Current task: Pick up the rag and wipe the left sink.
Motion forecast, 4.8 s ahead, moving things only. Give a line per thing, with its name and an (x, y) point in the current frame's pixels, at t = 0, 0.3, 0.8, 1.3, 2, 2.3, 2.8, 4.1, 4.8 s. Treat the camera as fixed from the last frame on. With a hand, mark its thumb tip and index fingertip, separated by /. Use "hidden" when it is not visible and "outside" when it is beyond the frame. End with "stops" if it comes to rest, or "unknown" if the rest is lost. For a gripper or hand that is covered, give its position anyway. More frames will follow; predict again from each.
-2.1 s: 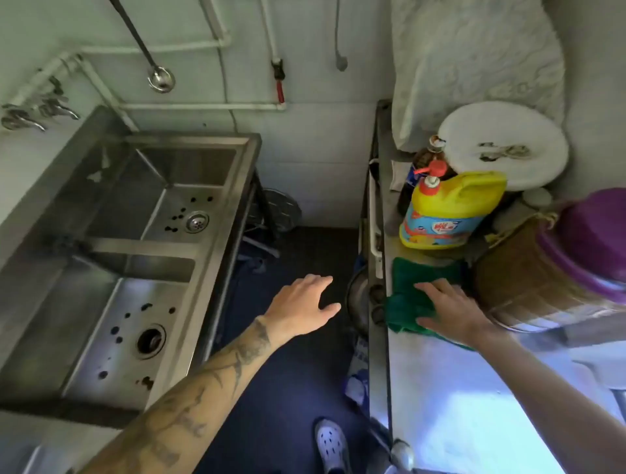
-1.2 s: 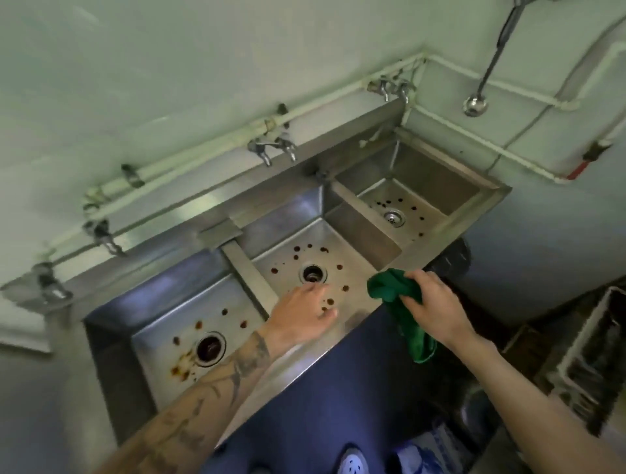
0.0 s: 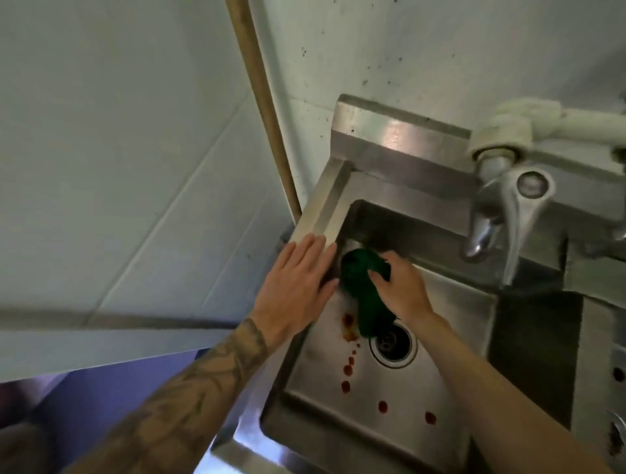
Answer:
green rag: (367, 288) (355, 271) (358, 279) (355, 286) (388, 286) (359, 294) (376, 292) (395, 298) (346, 327)
left hand: (339, 278)/(331, 246) (329, 277)/(326, 247) stops
right hand: (370, 271)/(374, 260) (362, 265)/(374, 252) (337, 272)/(351, 262) (333, 280)/(343, 272) (381, 276)/(395, 267) (345, 287)/(353, 270) (367, 285)/(380, 271) (390, 290)/(404, 278) (330, 322)/(334, 302)

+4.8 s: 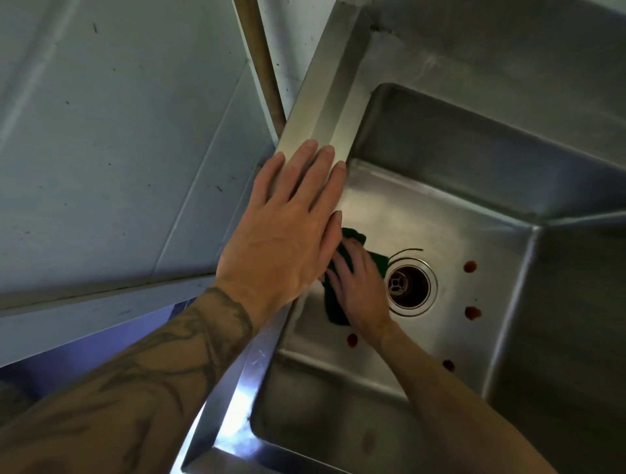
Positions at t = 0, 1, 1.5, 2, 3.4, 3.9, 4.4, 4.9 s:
green rag: (352, 274) (368, 258) (377, 244) (376, 249) (331, 313) (322, 335) (344, 315) (353, 287)
left hand: (336, 209)/(332, 158) (336, 207)/(331, 159) (338, 207)/(329, 160) (300, 293)/(295, 241) stops
right hand: (331, 268)/(335, 243) (350, 252)/(357, 229) (361, 238)/(373, 216) (362, 241)/(373, 221) (310, 314)/(314, 292) (315, 353)/(301, 335) (332, 317)/(322, 299) (342, 287)/(337, 263)

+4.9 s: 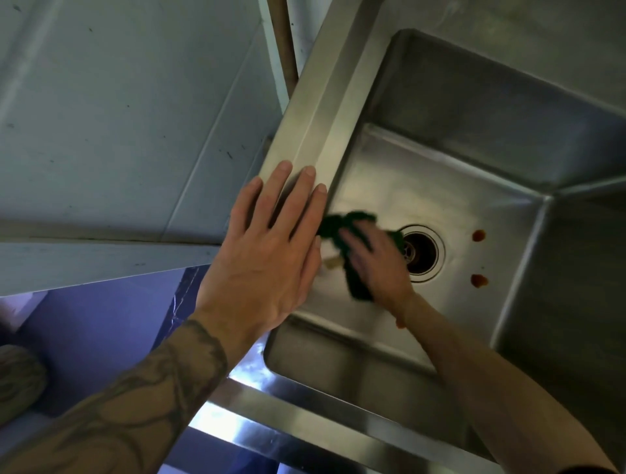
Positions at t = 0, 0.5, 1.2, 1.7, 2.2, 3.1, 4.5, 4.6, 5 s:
green rag: (362, 250) (367, 232) (356, 280) (386, 304) (394, 315) (382, 309) (467, 301) (464, 303) (467, 297)
right hand: (351, 251)/(347, 227) (357, 230)/(363, 206) (345, 284)/(339, 260) (378, 317)/(371, 291) (387, 332)/(379, 307) (375, 321)/(370, 299) (452, 303)/(468, 281) (448, 306)/(468, 285) (457, 297)/(480, 281)

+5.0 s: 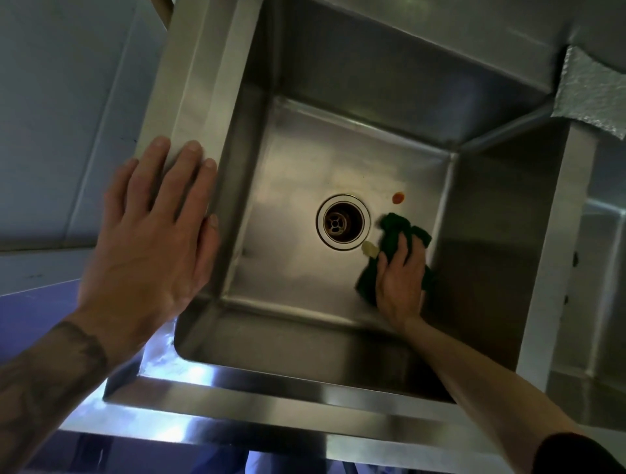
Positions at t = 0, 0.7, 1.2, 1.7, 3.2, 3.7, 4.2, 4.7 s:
green rag: (394, 256) (377, 263) (388, 269) (396, 249) (390, 246) (406, 210) (409, 199) (395, 176)
right hand: (385, 258)/(403, 240) (372, 265)/(394, 242) (386, 273)/(405, 249) (390, 255)/(410, 235) (385, 247)/(400, 227) (404, 207)/(417, 191) (405, 200)/(420, 187) (391, 175)/(407, 160)

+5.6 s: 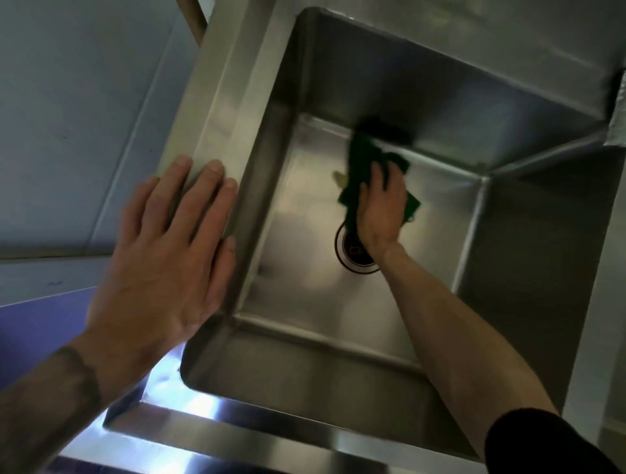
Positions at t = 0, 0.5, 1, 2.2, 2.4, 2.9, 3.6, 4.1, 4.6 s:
green rag: (375, 181) (410, 214) (364, 238) (350, 221) (347, 212) (296, 146) (293, 102) (292, 96) (286, 122)
left hand: (224, 231)/(216, 177) (223, 233)/(216, 177) (225, 234)/(216, 177) (224, 232)/(215, 176) (225, 230)/(218, 178) (226, 196)/(224, 156) (229, 201)/(224, 159) stops
right hand: (367, 184)/(379, 165) (406, 215)/(420, 198) (345, 254)/(348, 230) (345, 240)/(347, 220) (348, 228)/(352, 207) (297, 127)/(308, 122) (300, 72)/(304, 66) (293, 71)/(301, 66) (289, 106)/(295, 97)

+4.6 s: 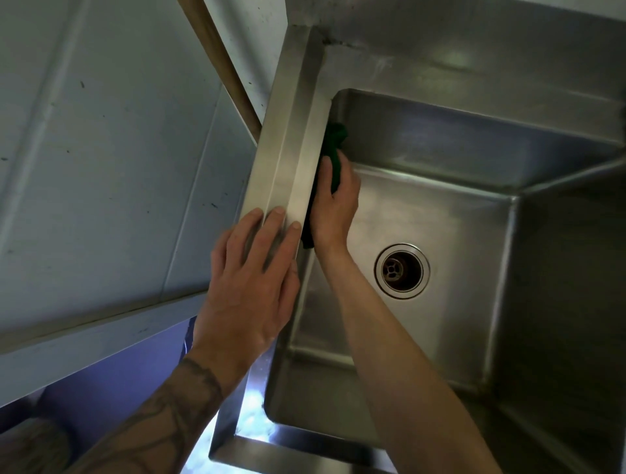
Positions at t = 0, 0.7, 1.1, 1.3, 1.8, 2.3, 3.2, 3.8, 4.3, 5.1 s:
green rag: (326, 178) (320, 205) (318, 215) (316, 219) (314, 228) (313, 228) (310, 241) (310, 241) (311, 237) (303, 274)
left hand: (289, 260)/(282, 223) (292, 262)/(283, 225) (290, 264)/(284, 225) (283, 270)/(280, 225) (291, 260)/(283, 225) (284, 252)/(274, 216) stops
right hand: (328, 166)/(331, 155) (322, 187)/(320, 176) (319, 196)/(318, 185) (320, 196)/(317, 192) (317, 206)/(309, 204) (319, 211)/(320, 194) (316, 224)/(317, 209) (315, 213)/(309, 207) (316, 218)/(320, 198) (305, 261)/(308, 242)

